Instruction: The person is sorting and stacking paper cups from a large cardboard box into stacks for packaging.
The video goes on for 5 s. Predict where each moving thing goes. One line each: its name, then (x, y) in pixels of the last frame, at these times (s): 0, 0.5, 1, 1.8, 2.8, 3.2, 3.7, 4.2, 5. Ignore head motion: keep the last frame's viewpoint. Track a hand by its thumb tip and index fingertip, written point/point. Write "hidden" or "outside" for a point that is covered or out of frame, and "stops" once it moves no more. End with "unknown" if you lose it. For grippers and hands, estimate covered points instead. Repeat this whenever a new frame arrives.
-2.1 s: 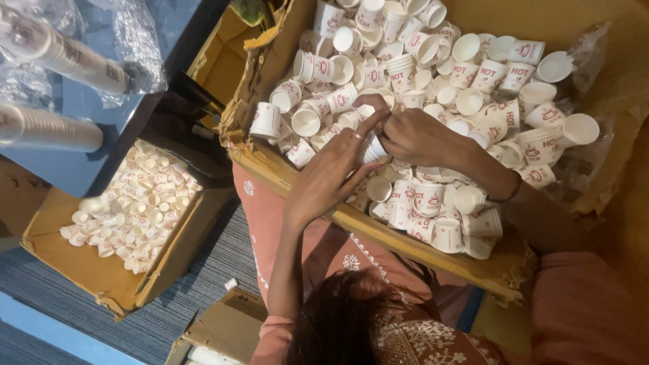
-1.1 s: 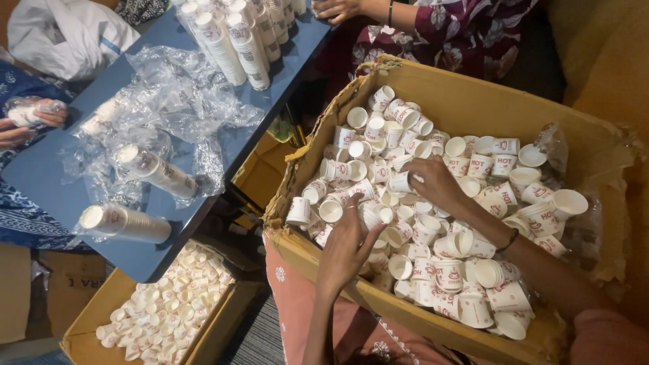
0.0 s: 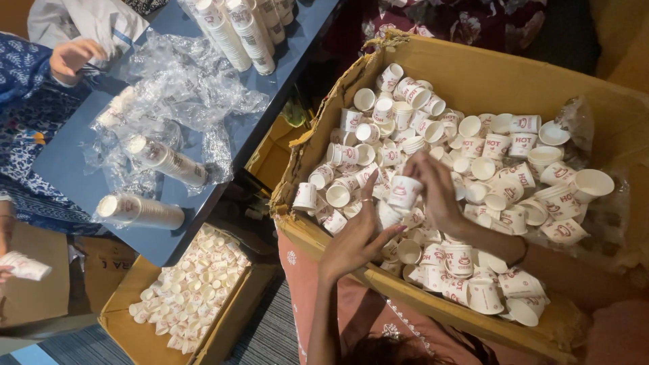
stack of nested paper cups: (387, 214) (377, 203) (376, 203) (370, 209) (371, 207) (368, 203) (373, 203) (382, 211) (377, 212)
white paper cup with red print: hidden hidden hidden hidden hidden (386, 173) (377, 193) hidden hidden
left hand: (403, 228)/(369, 176) (385, 212)/(363, 181) (384, 212)/(362, 182) (384, 216)/(365, 183) (380, 212)/(362, 181) (382, 213)/(350, 174) (386, 210)/(360, 178) (395, 222)/(373, 179) (397, 224)/(362, 176)
right hand: (420, 161)/(407, 175) (391, 179)/(389, 164) (389, 212)/(387, 188) (388, 232)/(397, 219) (402, 230)/(398, 218) (397, 178)/(396, 182) (389, 207)/(387, 196) (390, 193)/(384, 189) (391, 200)/(378, 184)

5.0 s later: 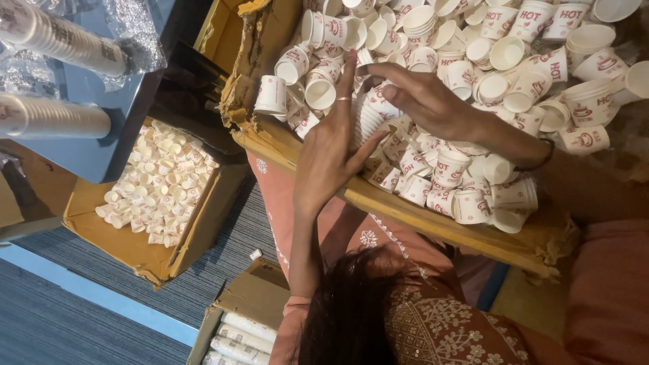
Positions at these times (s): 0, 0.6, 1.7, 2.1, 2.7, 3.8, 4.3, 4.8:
stack of nested paper cups: (369, 118) (376, 113) (370, 114) (370, 111) (367, 108) (374, 108) (378, 99) (375, 97)
white paper cup with red print: hidden hidden (432, 86) (377, 95) hidden hidden hidden hidden
left hand: (394, 132)/(347, 63) (388, 127)/(371, 75) (388, 129)/(363, 77) (386, 129)/(357, 71) (385, 129)/(338, 66) (385, 128)/(363, 67) (389, 130)/(362, 66) (389, 124)/(329, 61)
right hand: (388, 98)/(370, 75) (408, 67)/(413, 57) (422, 94)/(449, 89) (386, 87)/(375, 97) (427, 27)/outside (429, 32)/(427, 33) (406, 78)/(409, 63) (408, 69)/(406, 64)

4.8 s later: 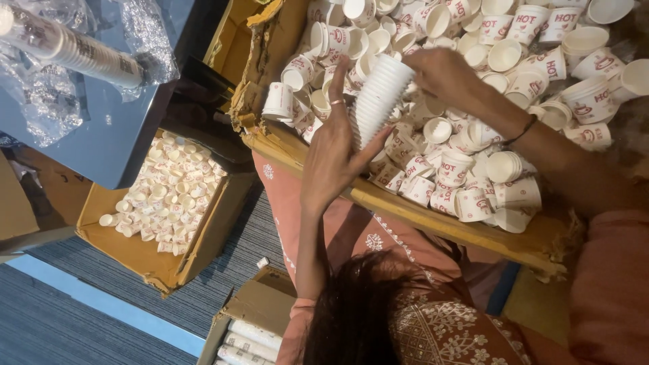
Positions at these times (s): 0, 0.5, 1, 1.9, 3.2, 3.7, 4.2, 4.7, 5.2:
stack of nested paper cups: (378, 98) (387, 92) (380, 90) (395, 103) (395, 28) (400, 35) (384, 55) (367, 70) (380, 70)
clear plastic sleeve: hidden hidden hidden hidden outside outside (308, 22) (316, 29) (315, 26)
left hand: (392, 125)/(334, 64) (389, 126)/(340, 66) (384, 118)/(333, 63) (391, 142)/(343, 70) outside outside (348, 24)/outside (380, 100)/(355, 72) (356, 75)/(331, 59)
right hand: (411, 73)/(409, 68) (408, 60)/(395, 50) (430, 63)/(428, 63) (412, 78)/(414, 19) (432, 86)/(432, 35) (454, 37)/(398, 15) (417, 68)/(400, 33) (403, 91)/(391, 51) (402, 80)/(384, 34)

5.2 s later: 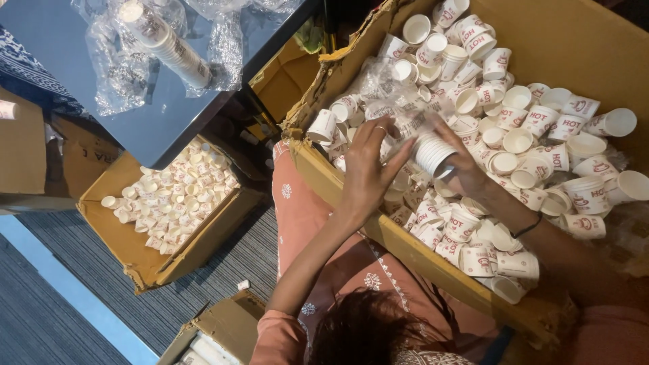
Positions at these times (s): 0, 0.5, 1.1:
stack of nested paper cups: (418, 142) (508, 109) (425, 149)
clear plastic sleeve: (390, 96) (383, 88) (377, 73)
left hand: (411, 141)/(394, 123) (373, 118)/(368, 110) (364, 116)/(357, 99)
right hand: (437, 156)/(427, 116) (553, 121)/(509, 90) (441, 187)/(417, 127)

